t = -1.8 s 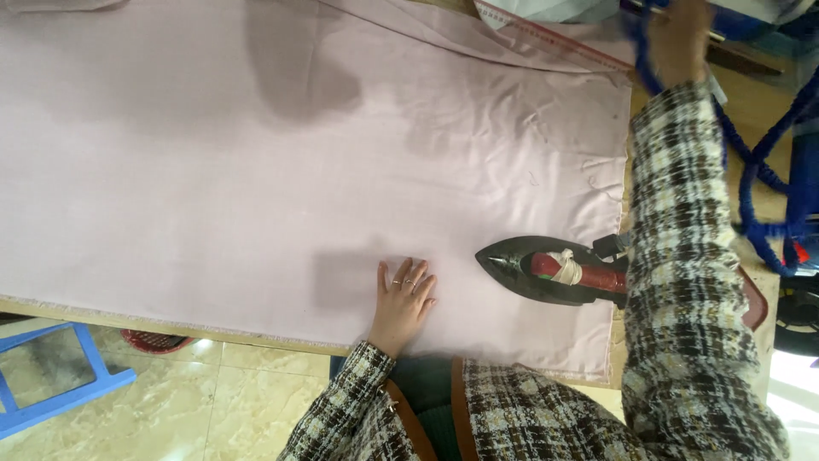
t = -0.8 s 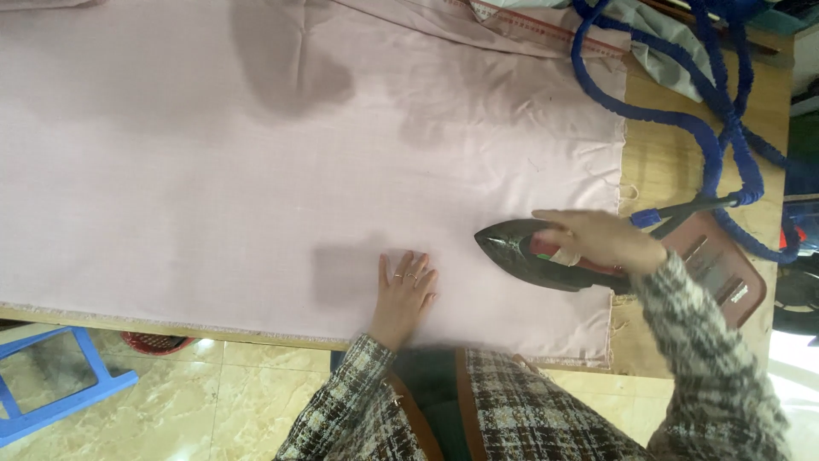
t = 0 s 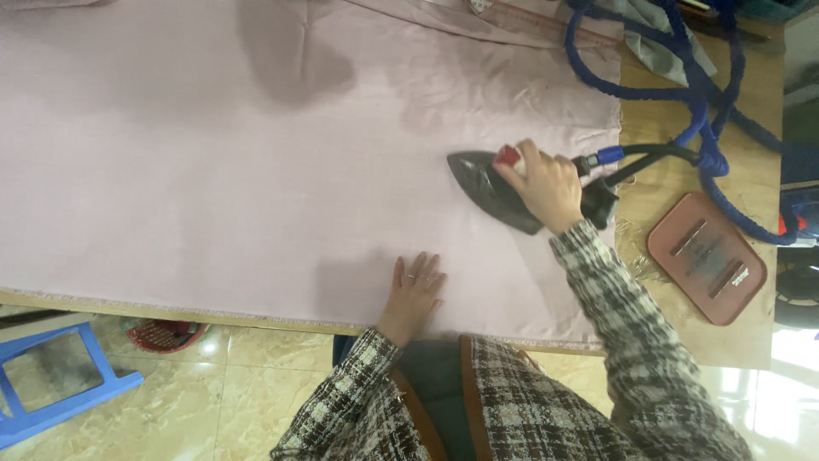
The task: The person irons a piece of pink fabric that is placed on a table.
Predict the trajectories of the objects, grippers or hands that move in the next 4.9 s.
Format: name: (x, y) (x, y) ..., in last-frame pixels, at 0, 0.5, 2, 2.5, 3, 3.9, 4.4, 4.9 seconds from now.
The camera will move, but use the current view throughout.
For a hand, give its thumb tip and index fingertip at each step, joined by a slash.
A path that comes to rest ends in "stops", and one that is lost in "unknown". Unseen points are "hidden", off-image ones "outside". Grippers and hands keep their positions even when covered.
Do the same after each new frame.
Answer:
black steam iron with red handle: (518, 190) (517, 123) (603, 153) (580, 199) (565, 174) (563, 154) (517, 209) (462, 139)
left hand: (439, 302)/(444, 276) (441, 306)/(442, 280) (468, 309)/(474, 287) (466, 309)/(474, 286) (467, 308)/(474, 283) (463, 307)/(467, 284) (464, 312)/(470, 285) (450, 309)/(451, 285)
right hand: (497, 169)/(520, 153) (499, 81)/(534, 66) (616, 106)/(638, 116) (576, 165)/(605, 161) (563, 138)/(590, 134) (560, 107)/(582, 112) (500, 195)/(521, 179) (437, 99)/(467, 88)

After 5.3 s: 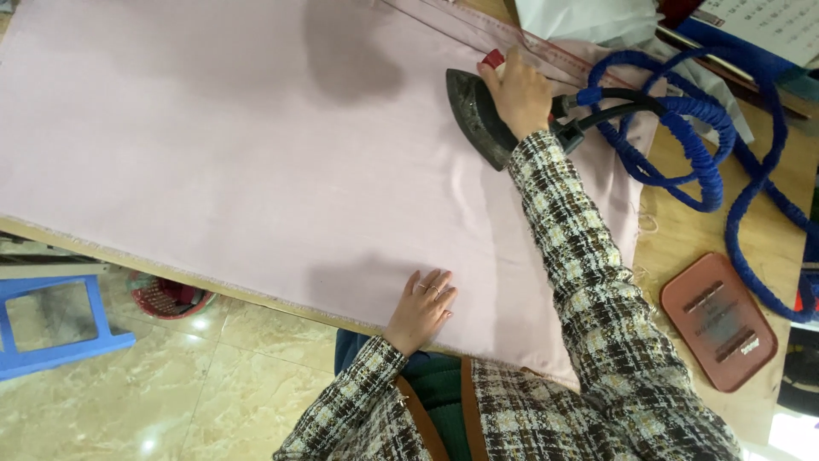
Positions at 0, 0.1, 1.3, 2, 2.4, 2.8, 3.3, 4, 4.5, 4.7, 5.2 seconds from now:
black steam iron with red handle: (494, 115) (496, 111) (572, 228) (590, 242) (590, 323) (592, 372) (601, 388) (605, 392) (598, 337) (600, 356) (611, 386)
left hand: (450, 313)/(452, 293) (449, 311)/(452, 291) (457, 338)/(468, 317) (521, 392)/(529, 369) (541, 415)/(547, 393) (546, 422)/(555, 403) (549, 429)/(555, 411) (545, 422)/(549, 407) (545, 424)/(550, 410) (543, 423)/(547, 407) (557, 424)/(560, 414)
right hand: (479, 66)/(512, 58) (481, 63)/(519, 43) (566, 198)/(592, 193) (576, 211)/(604, 200) (569, 312)/(583, 289) (566, 369)/(585, 348) (571, 388)/(592, 367) (574, 393)/(595, 372) (570, 332)/(592, 310) (573, 353)/(594, 330) (580, 389)/(600, 366)

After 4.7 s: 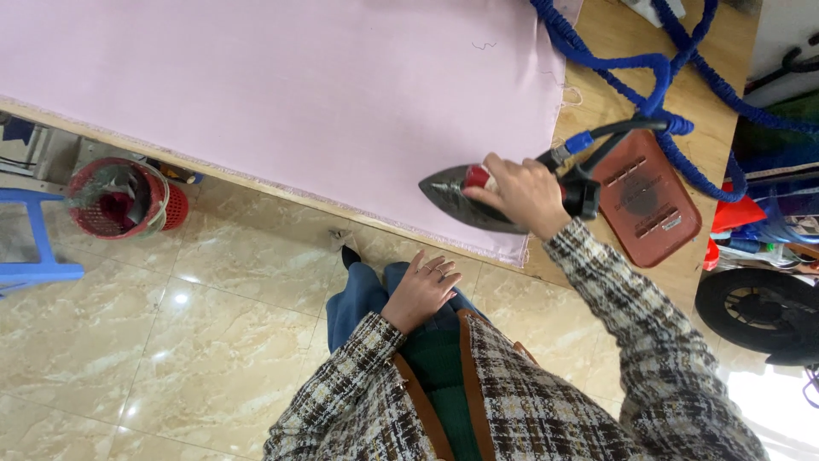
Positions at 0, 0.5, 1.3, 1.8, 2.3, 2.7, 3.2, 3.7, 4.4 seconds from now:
black steam iron with red handle: (496, 197) (503, 222) (417, 133) (374, 42) outside outside (356, 9) (354, 86) (356, 61)
left hand: (454, 293)/(458, 276) (463, 286)/(466, 276) (443, 266)/(445, 252) (370, 210)/(373, 185) (308, 175)/(311, 157) (303, 154)/(304, 142) (317, 166)/(319, 149) (323, 182)/(328, 170) (339, 194)/(343, 176)
right hand: (469, 195)/(492, 172) (472, 226)/(494, 204) (381, 116)/(411, 93) (340, 6)/outside outside outside outside (327, 88)/(356, 71) (328, 52)/(357, 30)

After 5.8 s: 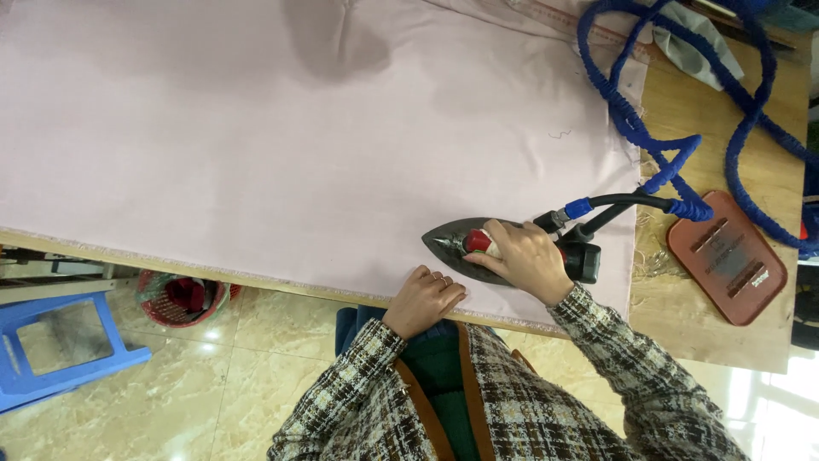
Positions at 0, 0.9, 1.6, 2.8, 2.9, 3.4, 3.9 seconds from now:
black steam iron with red handle: (499, 251) (501, 251) (501, 251) (523, 231) (524, 231) (523, 232) (530, 243)
left hand: (465, 296)/(456, 294) (476, 298)/(470, 295) (477, 300)/(473, 296) (471, 301)/(471, 290) stops
right hand: (467, 261)/(488, 235) (470, 263)/(486, 232) (470, 262)/(486, 231) (504, 224)/(526, 200) (505, 224)/(527, 199) (504, 224)/(527, 199) (517, 242)/(527, 219)

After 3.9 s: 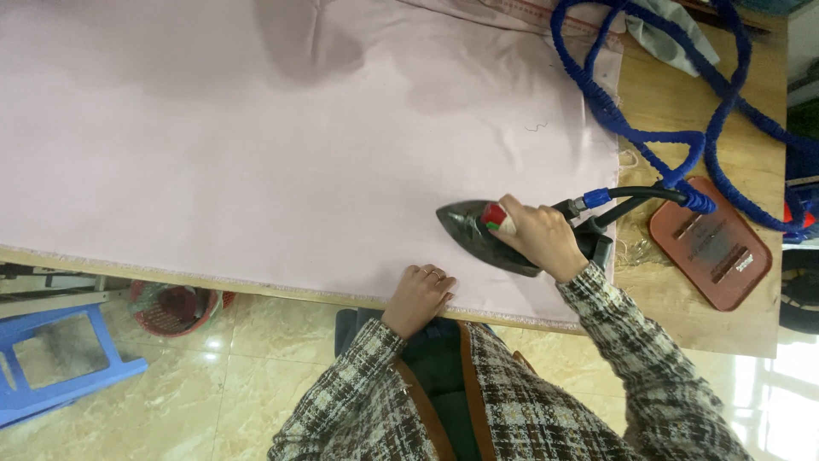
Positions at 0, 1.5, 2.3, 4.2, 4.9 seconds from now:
black steam iron with red handle: (509, 236) (720, 243) (691, 233) stops
pink fabric: (302, 146) (302, 146) (267, 147) (261, 181) (311, 207)
clear ruler with red markings: (537, 10) (537, 10) (537, 10) (537, 10) (446, 88)
left hand: (452, 296)/(452, 282) (399, 277)/(395, 256) (17, 231)/outside unknown
right hand: (496, 236)/(504, 211) (727, 234)/(780, 202) (587, 311)/(606, 318) (642, 225)/(649, 217) (490, 107)/(484, 79)

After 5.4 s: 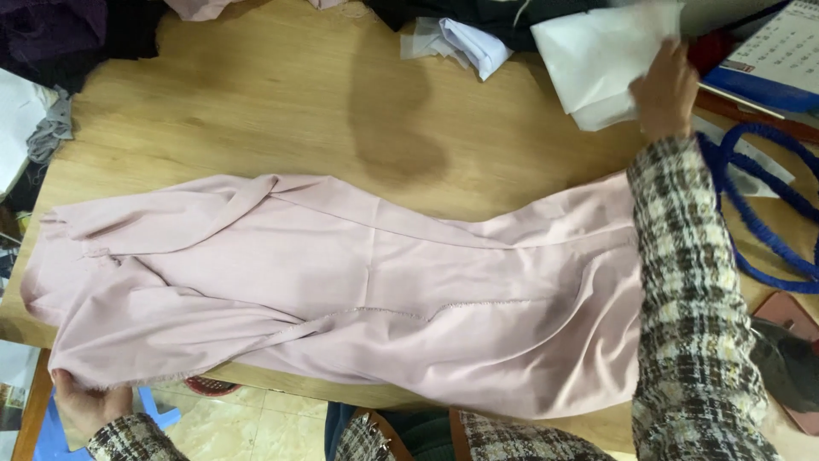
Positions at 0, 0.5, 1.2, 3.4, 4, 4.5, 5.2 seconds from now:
clear ruler with red markings: (607, 133) (690, 41) (699, 88) hidden hidden hidden hidden
left hand: (54, 362)/(67, 337) (59, 373)/(73, 348) (80, 354)/(107, 335) outside (18, 410)/(39, 379) (80, 420)/(87, 404) (257, 373)/(216, 353)
right hand: (648, 74)/(669, 39) (601, 27)/(595, 8) (560, 309)/(539, 285) outside outside outside outside

